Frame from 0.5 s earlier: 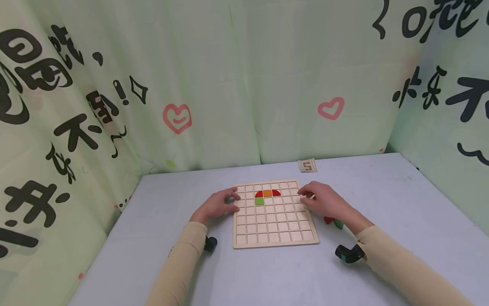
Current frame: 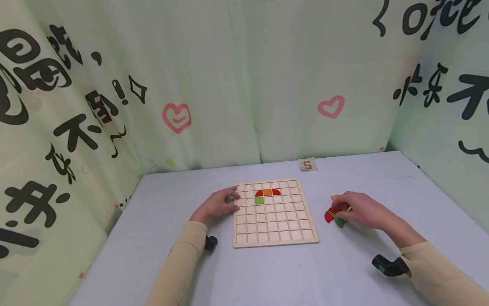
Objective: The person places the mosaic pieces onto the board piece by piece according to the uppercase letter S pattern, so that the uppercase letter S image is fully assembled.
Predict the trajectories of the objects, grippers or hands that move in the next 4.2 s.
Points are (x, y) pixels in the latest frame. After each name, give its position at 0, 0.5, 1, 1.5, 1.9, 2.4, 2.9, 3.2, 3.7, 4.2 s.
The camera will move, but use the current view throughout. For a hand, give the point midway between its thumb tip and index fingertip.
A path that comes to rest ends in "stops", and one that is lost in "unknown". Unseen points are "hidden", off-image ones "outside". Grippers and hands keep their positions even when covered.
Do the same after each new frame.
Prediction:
dark green quarter-circle tile: (339, 222) (339, 222) (340, 225) (335, 225) (334, 226) (339, 231) (337, 233) (335, 233) (330, 232) (327, 232)
right hand: (339, 211) (343, 224) (342, 227) (340, 226) (339, 225) (345, 229) (341, 232) (338, 233) (337, 231) (330, 233)

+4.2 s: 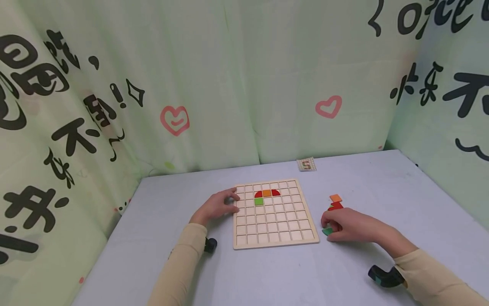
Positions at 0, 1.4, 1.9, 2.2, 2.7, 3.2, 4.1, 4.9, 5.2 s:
dark green quarter-circle tile: (327, 231) (328, 228) (322, 222) (312, 214) (295, 209) (283, 210) (269, 210) (266, 210) (266, 208)
right hand: (330, 233) (328, 232) (324, 222) (315, 215) (299, 210) (286, 211) (273, 212) (270, 211) (270, 209)

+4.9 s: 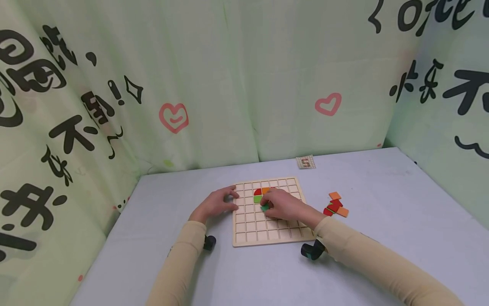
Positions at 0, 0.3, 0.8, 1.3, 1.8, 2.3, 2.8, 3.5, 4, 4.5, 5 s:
right hand: (269, 209) (269, 207) (265, 206) (264, 207) (265, 207) (265, 206) (275, 202) (313, 204) (342, 208) (346, 212) (346, 215)

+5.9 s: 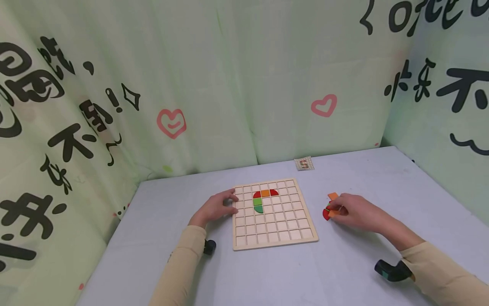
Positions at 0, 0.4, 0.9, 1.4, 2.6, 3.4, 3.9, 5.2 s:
orange square tile: (333, 213) (325, 213) (309, 207) (288, 207) (271, 208) stops
right hand: (335, 214) (327, 213) (312, 207) (291, 206) (274, 207) (272, 207) (271, 206) (305, 202)

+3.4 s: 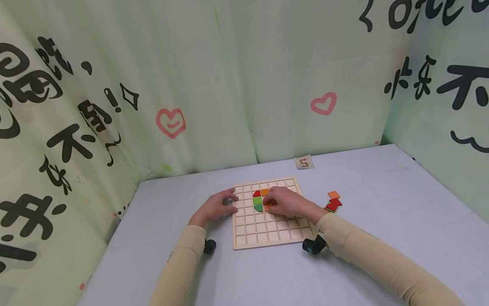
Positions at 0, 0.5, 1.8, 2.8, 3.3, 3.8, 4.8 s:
right hand: (272, 206) (271, 206) (305, 201) (340, 196) (340, 200) (337, 197) (334, 195)

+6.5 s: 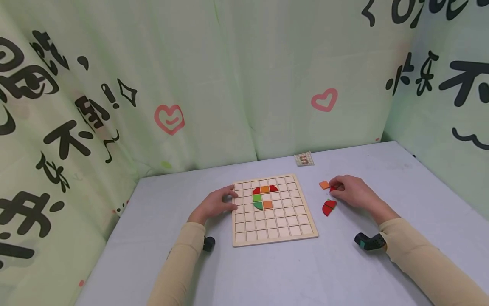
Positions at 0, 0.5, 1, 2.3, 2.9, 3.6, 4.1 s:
red quarter-circle tile: (334, 188) (314, 192) (292, 198) (276, 203) stops
right hand: (334, 189) (316, 191) (294, 198) (282, 203) (283, 202) (318, 194) (335, 191)

